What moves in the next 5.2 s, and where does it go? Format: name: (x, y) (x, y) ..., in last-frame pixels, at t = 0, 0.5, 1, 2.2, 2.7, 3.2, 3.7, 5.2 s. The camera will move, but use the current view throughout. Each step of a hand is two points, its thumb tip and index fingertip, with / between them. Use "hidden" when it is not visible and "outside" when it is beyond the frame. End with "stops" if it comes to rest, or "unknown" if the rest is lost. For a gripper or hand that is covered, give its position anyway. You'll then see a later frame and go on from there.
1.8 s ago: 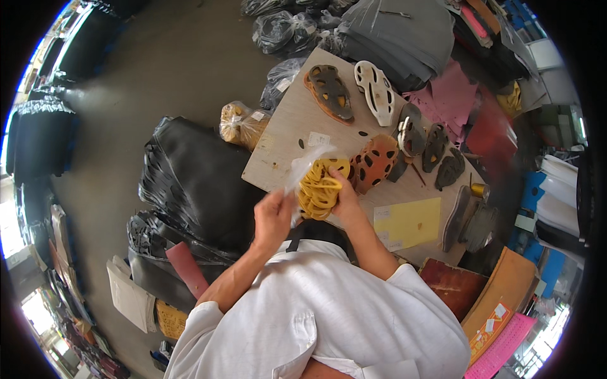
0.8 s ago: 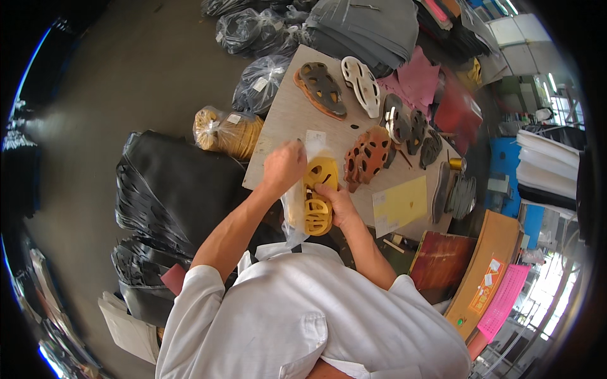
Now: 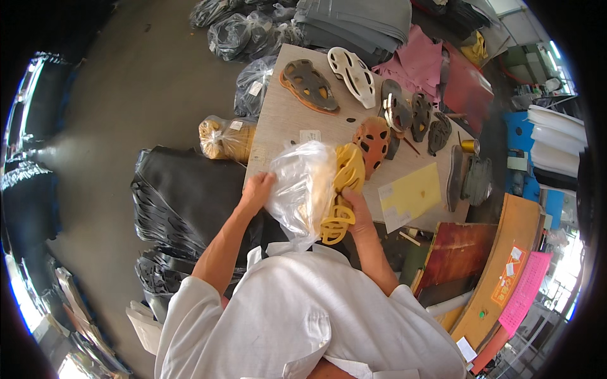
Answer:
stack of yellow shoe cutouts: (343, 192) (318, 200) (310, 212) (327, 194) (314, 183) (312, 175) (302, 172) (302, 172)
clear plastic bag: (302, 189) (291, 197) (280, 196) (329, 182) (312, 181) (314, 179) (297, 180) (300, 175)
left hand: (276, 175)/(277, 179) (289, 144)/(291, 155) (273, 158)/(276, 152) (315, 213)/(298, 200) (298, 235)/(286, 243) (303, 236)/(301, 233) (270, 204)/(268, 181) (319, 180)/(319, 154)
right hand: (345, 188)/(335, 177) (322, 206)/(313, 190) (312, 217)/(304, 200) (333, 192)/(333, 169) (325, 163)/(318, 162) (330, 160)/(326, 160) (337, 180)/(347, 168) (321, 176)/(317, 170)

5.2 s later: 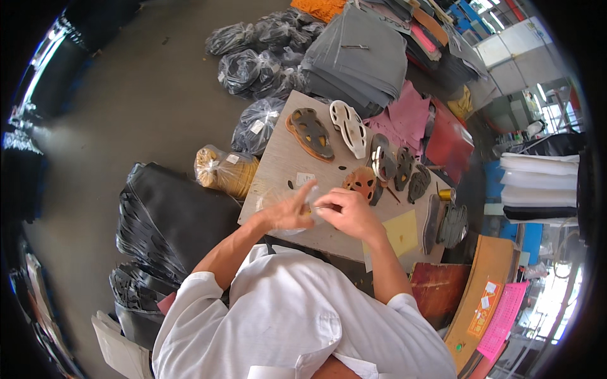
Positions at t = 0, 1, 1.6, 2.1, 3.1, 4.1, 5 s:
clear plastic bag: (299, 210) (292, 204) (280, 203) (277, 203) (289, 208) (292, 213) (294, 208)
left hand: (314, 216)/(315, 194) (295, 183)/(296, 198) (284, 184)/(296, 192) (295, 214)/(299, 207) (270, 239)/(280, 228) (286, 195)/(292, 183) (301, 191)/(297, 177)
right hand: (320, 212)/(316, 206) (312, 193)/(310, 194) (289, 218)/(287, 213) (296, 186)/(290, 190) (317, 179)/(316, 186) (311, 198)/(308, 195) (304, 199)/(303, 195)

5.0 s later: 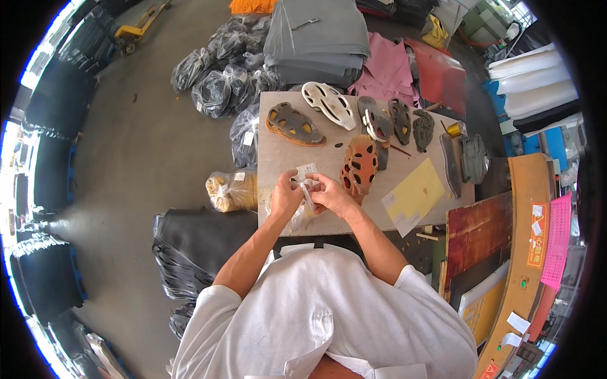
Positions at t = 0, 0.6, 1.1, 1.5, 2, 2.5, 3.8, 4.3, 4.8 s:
stack of yellow shoe cutouts: (303, 212) (303, 212) (307, 193) stops
yellow leather sheet with cutouts: hidden (481, 318) (481, 318) (481, 318) (481, 318) (478, 330) outside (446, 359) (452, 341)
left hand: (304, 184)/(296, 172) (287, 206)/(280, 206) (297, 205)/(298, 202) (282, 156)/(295, 167) (402, 230)/(402, 216) (451, 329)/(457, 326) outside (409, 372)/(407, 376) (412, 317)/(406, 321)
right hand: (308, 192)/(306, 188) (319, 198)/(317, 198) (310, 206)/(309, 200) (345, 223)/(341, 221) (410, 299)/(407, 294) (445, 360)/(444, 361) outside (468, 307)/(465, 306) (434, 360)/(435, 364)

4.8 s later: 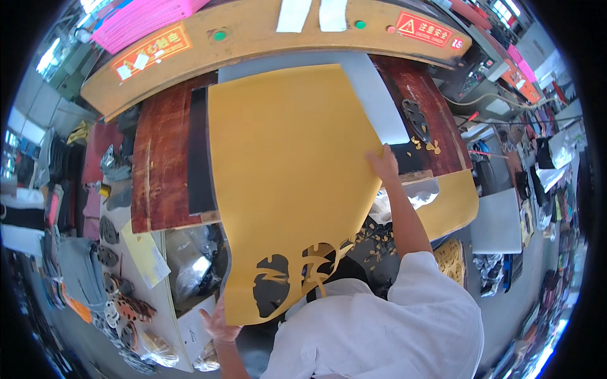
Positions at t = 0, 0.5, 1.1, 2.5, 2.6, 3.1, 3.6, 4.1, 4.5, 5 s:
yellow leather sheet with cutouts: (289, 180) (313, 135) (316, 120) (302, 127) (303, 132) (301, 130) (307, 121) (307, 121) (307, 121) (297, 106)
dark metal cutting die: (415, 120) (415, 120) (417, 124) (377, 127) (382, 126) (328, 127) (252, 116) (241, 121) (238, 119) (239, 55)
red sliding press table with cutting boards: (289, 147) (289, 147) (289, 147) (289, 147) (289, 147) (289, 147) (289, 147) (289, 147) (289, 147) (278, 132)
left hand: (201, 306)/(230, 291) (243, 219)/(247, 218) (272, 144)/(260, 127) (316, 170)/(316, 174) (312, 201)/(310, 204) (266, 156)/(259, 139) (251, 165)/(239, 146) (250, 165)/(240, 148) (245, 162)/(238, 146) (241, 164)/(237, 162)
right hand: (372, 157)/(385, 147) (391, 133)/(391, 139) (411, 129)/(421, 112) (383, 130)/(394, 112) (387, 130)/(396, 113) (332, 134)/(341, 114) (252, 125)/(266, 99) (244, 133)/(262, 105) (241, 126)/(263, 106) (295, 107)/(300, 106)

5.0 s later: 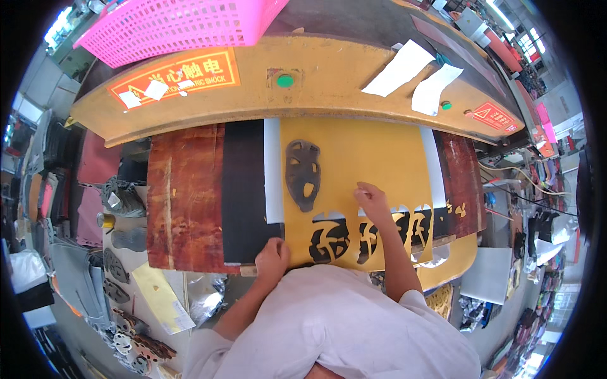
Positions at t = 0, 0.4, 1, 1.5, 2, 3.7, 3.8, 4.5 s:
yellow leather sheet with cutouts: (353, 180) (353, 159) (348, 154) (347, 151) (359, 170) (355, 192) stops
dark metal cutting die: (303, 173) (303, 173) (303, 173) (303, 173) (303, 173) (292, 208) (291, 208) (300, 210)
red sliding press table with cutting boards: (318, 189) (321, 168) (310, 170) (311, 162) (317, 183) (316, 199) stops
left hand: (287, 245)/(281, 239) (281, 183)/(275, 174) (274, 148)/(270, 140) (279, 146)/(275, 137) (271, 166)/(280, 174) (274, 236)/(282, 246) stops
right hand: (356, 191)/(359, 184) (404, 145)/(401, 140) (368, 147)/(368, 147) (369, 146)/(371, 144) (321, 160)/(328, 145) (279, 229)/(288, 207) (279, 229)/(288, 207) (291, 222)/(296, 202)

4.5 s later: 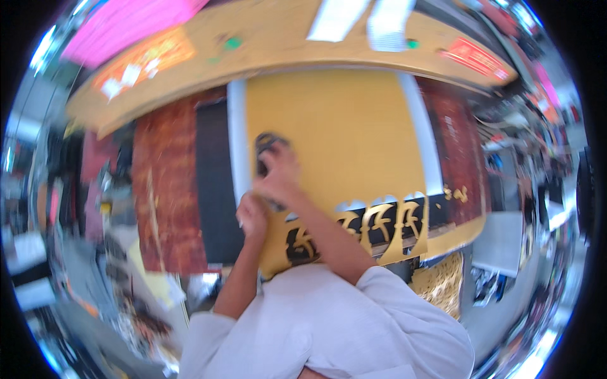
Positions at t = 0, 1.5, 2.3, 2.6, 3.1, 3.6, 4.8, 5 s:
dark metal cutting die: (271, 166) (307, 154) (314, 123) (313, 119) (311, 119) (314, 115) (303, 126) (303, 126)
single yellow shoe cutout: hidden (202, 179) (172, 222) (164, 201) (167, 195) (171, 179) (235, 201) (233, 209)
left hand: (248, 193)/(258, 204) (184, 201)/(193, 201) (186, 220)/(194, 238) (180, 200)/(172, 221) (174, 201)/(169, 214) (171, 182)/(159, 200) (224, 198)/(229, 187) (224, 199)/(229, 184)
right hand: (260, 178)/(265, 158) (309, 147)/(297, 135) (305, 140)/(305, 121) (306, 137)/(306, 118) (301, 137)/(304, 118) (303, 131)/(307, 114) (271, 179)/(267, 169) (269, 183)/(267, 165)

